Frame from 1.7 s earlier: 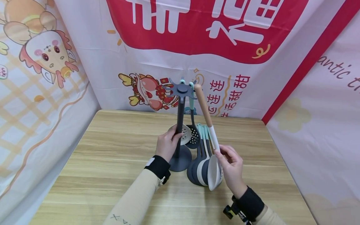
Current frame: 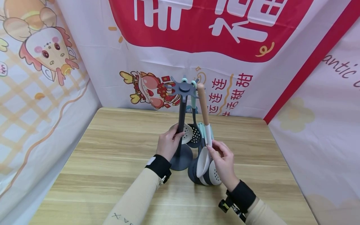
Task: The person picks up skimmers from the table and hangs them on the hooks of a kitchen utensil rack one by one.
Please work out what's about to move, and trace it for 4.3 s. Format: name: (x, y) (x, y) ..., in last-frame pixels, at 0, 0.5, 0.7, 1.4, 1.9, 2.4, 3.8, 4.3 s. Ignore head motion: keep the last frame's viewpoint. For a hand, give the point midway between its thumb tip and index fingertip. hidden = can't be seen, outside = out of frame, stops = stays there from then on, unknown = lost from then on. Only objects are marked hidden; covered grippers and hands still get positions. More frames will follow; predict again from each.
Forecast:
white skimmer with wooden handle: (208, 132) (207, 130) (207, 129) (206, 129) (204, 128) (201, 127) stops
right hand: (206, 143) (205, 141) (204, 140) (202, 139) (201, 138) (197, 137) (211, 146) (213, 150)

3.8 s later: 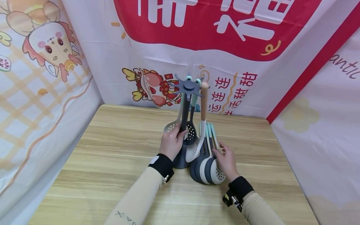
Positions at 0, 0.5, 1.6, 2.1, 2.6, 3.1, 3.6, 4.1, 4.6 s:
right hand: (214, 145) (215, 149) (216, 150) (214, 152) (215, 152) (216, 152) (218, 152) (217, 151) (215, 150)

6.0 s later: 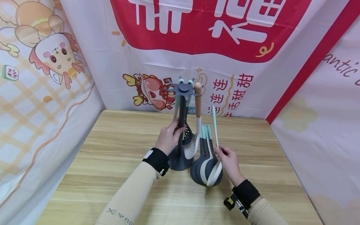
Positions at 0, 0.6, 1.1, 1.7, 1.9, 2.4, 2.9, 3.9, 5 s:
cream skimmer with mint handle: (218, 144) (216, 143) (215, 141) (215, 141) (214, 140) (214, 138) (214, 137) (213, 134) (209, 134)
right hand: (214, 147) (212, 145) (212, 144) (210, 144) (210, 144) (209, 143) (209, 141) (208, 140) (204, 142)

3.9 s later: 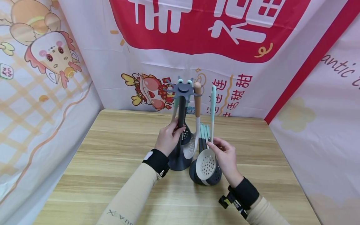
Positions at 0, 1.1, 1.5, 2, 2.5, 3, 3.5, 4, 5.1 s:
cream skimmer with mint handle: (212, 134) (208, 133) (207, 133) (206, 133) (204, 133) (203, 133) (201, 132) (199, 131) (196, 132)
right hand: (207, 140) (203, 142) (202, 143) (202, 143) (201, 142) (200, 142) (199, 142) (195, 142) (191, 145)

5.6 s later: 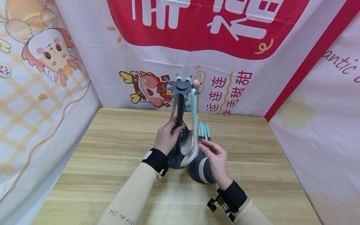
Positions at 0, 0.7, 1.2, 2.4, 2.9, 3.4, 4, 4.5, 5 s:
dark gray skimmer with mint handle: (211, 150) (211, 150) (211, 150) (211, 149) (211, 149) (211, 149) (213, 149) (218, 148) (220, 146)
right hand: (199, 142) (209, 147) (211, 150) (209, 149) (209, 150) (208, 151) (211, 151) (215, 150) (217, 149)

